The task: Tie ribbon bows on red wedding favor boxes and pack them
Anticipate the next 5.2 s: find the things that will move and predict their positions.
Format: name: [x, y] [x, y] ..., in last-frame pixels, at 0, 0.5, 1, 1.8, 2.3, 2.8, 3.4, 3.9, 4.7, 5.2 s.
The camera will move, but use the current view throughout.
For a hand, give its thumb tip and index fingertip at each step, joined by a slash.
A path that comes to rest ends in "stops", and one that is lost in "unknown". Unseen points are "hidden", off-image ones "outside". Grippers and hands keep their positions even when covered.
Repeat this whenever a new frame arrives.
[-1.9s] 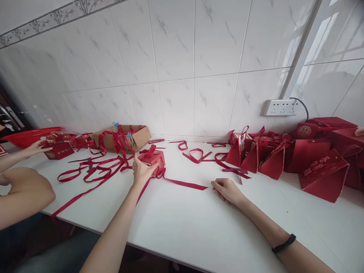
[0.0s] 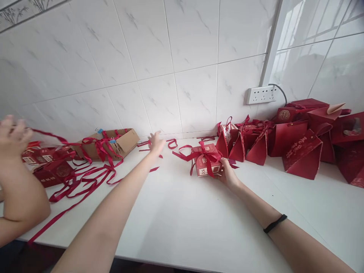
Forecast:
red favor box with ribbon bow: [207, 162] [210, 175] [211, 171] [205, 169] [205, 169] [205, 170] [202, 169] stops
left hand: [167, 142]/[163, 132] [201, 172]/[200, 156] [212, 180]/[200, 156] [197, 162]/[194, 165] [194, 163]/[194, 168] unknown
right hand: [218, 158]/[215, 161] [218, 155]/[217, 163] [219, 155]/[218, 164] [212, 162]/[210, 163] [214, 160]/[213, 163] [215, 160]/[213, 161] [212, 163]/[211, 165] [209, 165]/[211, 164] [214, 169]/[215, 170] [214, 169]/[215, 171]

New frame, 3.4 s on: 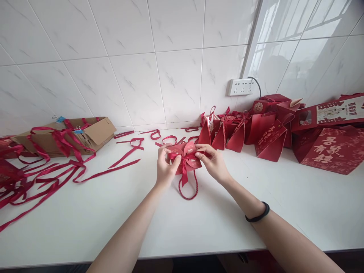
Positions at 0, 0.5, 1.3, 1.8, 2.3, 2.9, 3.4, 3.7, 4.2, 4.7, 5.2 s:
left hand: [180, 154]/[172, 156] [185, 157]/[173, 147] [185, 155]/[172, 147] [185, 154]/[172, 146] [185, 154]/[171, 146] [185, 155]/[172, 146] [188, 156]/[174, 148] [188, 157]/[175, 147] [188, 156]/[174, 146] [185, 154]/[174, 146] [185, 154]/[173, 148]
right hand: [196, 152]/[194, 154] [193, 154]/[194, 153] [198, 158]/[199, 159] [198, 158]/[199, 160] [191, 167]/[200, 173] [188, 174]/[196, 186] [190, 179]/[199, 191] [192, 182]/[200, 194] [196, 147]/[203, 158] [193, 164]/[208, 170] [193, 147]/[204, 159]

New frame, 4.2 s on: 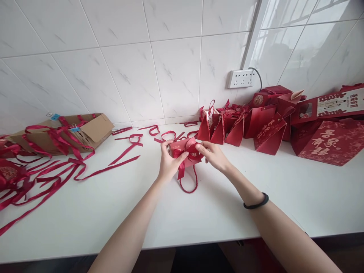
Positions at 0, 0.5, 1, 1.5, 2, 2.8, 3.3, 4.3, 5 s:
left hand: [187, 152]/[172, 142] [183, 150]/[172, 142] [183, 151]/[171, 144] [177, 147]/[172, 151] [175, 146]/[170, 155] [174, 147]/[168, 157] [183, 152]/[173, 143] [178, 152]/[176, 155] [172, 145]/[172, 146]
right hand: [194, 143]/[202, 154] [192, 160]/[206, 166] [191, 144]/[202, 155] [193, 146]/[196, 152] [195, 146]/[199, 151] [195, 149]/[197, 146] [193, 163]/[192, 135] [192, 160]/[200, 133] [193, 162]/[197, 134]

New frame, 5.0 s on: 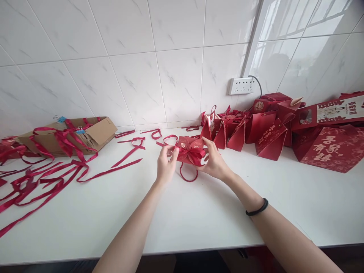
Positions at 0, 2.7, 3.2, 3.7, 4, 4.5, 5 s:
red floral favor bag with gold characters: [331, 149] [331, 149] [331, 149] [326, 145] [326, 148] [263, 167] [200, 172]

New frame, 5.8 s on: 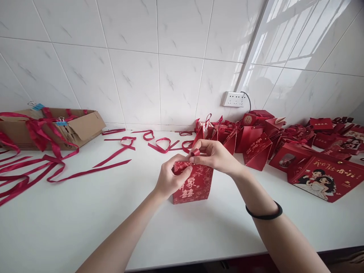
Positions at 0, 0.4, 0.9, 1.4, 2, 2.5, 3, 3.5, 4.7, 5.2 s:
red floral favor bag with gold characters: [192, 182] [193, 181] [193, 181] [193, 181] [194, 183] [193, 183] [193, 183] [192, 182] [190, 173] [194, 169]
left hand: [191, 166]/[191, 164] [194, 162]/[193, 162] [193, 163]/[192, 162] [192, 163]/[193, 158] [192, 163]/[193, 165] [192, 162]/[192, 164] [191, 162]/[192, 164] [189, 164]/[187, 154] [173, 147]/[183, 158] [178, 149]/[188, 158]
right hand: [189, 162]/[195, 155] [191, 157]/[197, 152] [194, 151]/[200, 152] [196, 154]/[200, 152] [196, 159]/[197, 154] [200, 162]/[199, 163] [197, 161]/[202, 167] [195, 163]/[194, 161] [193, 158]/[187, 166] [201, 151]/[192, 162]

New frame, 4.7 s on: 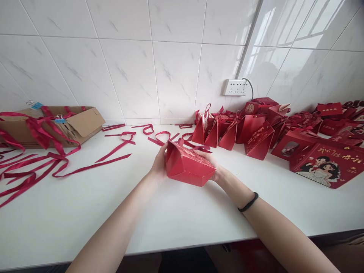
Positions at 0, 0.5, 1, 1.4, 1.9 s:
red floral favor bag with gold characters: [189, 165] [193, 161] [187, 169] [184, 165] [185, 192]
left hand: [171, 139]/[181, 150] [174, 141]/[186, 149] [180, 149]/[188, 158] [175, 147]/[173, 150] [179, 149]/[180, 148]
right hand: [192, 150]/[186, 158] [199, 143]/[191, 154] [201, 142]/[193, 156] [199, 143]/[201, 152] [189, 152]/[195, 163]

